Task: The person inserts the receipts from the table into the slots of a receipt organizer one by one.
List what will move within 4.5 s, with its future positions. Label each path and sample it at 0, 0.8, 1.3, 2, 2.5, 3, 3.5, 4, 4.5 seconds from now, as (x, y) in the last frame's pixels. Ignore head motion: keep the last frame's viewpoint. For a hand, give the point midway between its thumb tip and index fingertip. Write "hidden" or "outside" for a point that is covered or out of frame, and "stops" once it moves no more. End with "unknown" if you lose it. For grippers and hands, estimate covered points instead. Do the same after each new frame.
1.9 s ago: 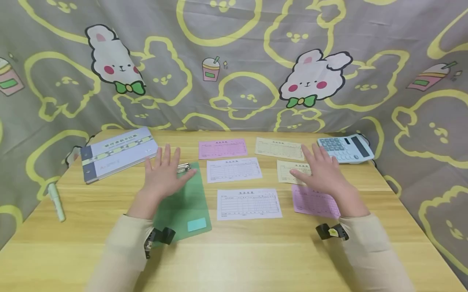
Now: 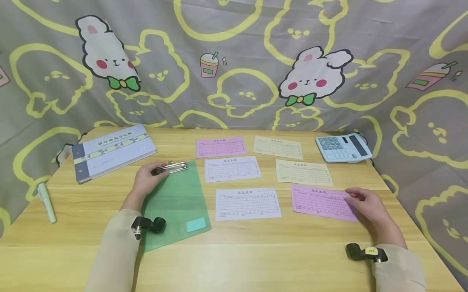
pink paper receipt: (323, 203) (322, 202) (321, 204) (323, 205) (326, 207) (340, 226) (339, 221) (335, 210) (332, 203)

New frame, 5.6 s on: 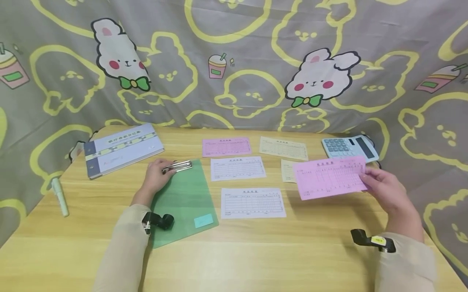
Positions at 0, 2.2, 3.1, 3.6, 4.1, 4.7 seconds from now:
pink paper receipt: (331, 178) (177, 175) (181, 192) (181, 188) (182, 184) (180, 184)
right hand: (360, 174) (204, 172) stops

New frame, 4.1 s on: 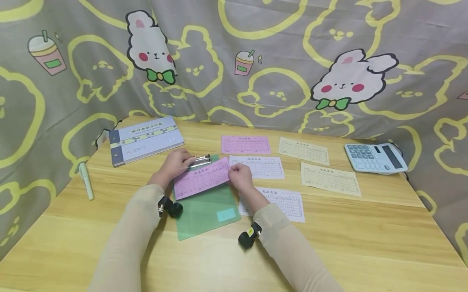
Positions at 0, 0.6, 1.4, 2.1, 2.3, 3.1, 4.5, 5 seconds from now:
right hand: (228, 172) (227, 170) (225, 168) (224, 166) (223, 166) (224, 169) (234, 165) (264, 166)

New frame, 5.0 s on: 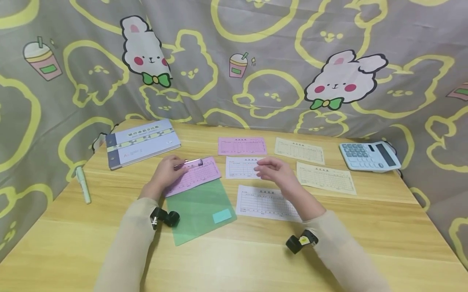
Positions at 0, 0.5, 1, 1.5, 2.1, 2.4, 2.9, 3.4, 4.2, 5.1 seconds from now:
white paper receipt: (267, 203) (267, 203) (267, 203) (270, 202) (268, 201) (253, 212) (255, 209) (257, 204) (263, 207) (266, 212)
left hand: (186, 166) (182, 167) (178, 170) stops
right hand: (259, 167) (291, 181) (303, 189) (297, 195) (296, 199) (291, 199) (282, 207) (285, 206) (289, 199) (291, 196)

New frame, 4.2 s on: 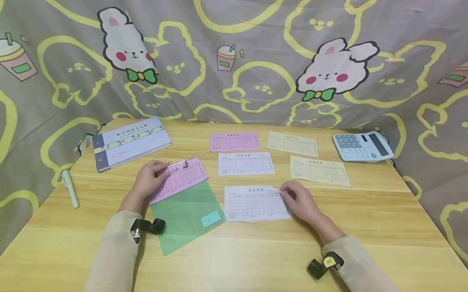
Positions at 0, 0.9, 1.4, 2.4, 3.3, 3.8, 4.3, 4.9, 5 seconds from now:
white paper receipt: (257, 204) (260, 208) (265, 203) (265, 192) (264, 191) (267, 189) (265, 194) (255, 174) (251, 173)
right hand: (282, 194) (284, 191) (287, 182) (290, 183) (291, 188) (294, 190) (291, 191) (282, 166) (278, 164)

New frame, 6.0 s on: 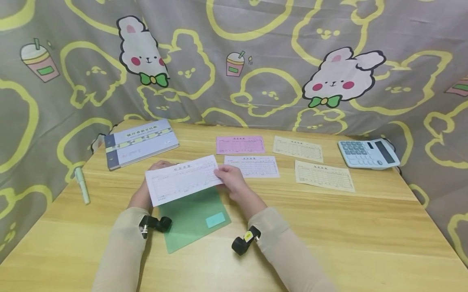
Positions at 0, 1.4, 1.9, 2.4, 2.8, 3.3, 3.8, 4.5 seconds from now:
white paper receipt: (184, 179) (183, 190) (183, 190) (185, 195) (186, 188) (183, 183) (182, 184) (185, 180)

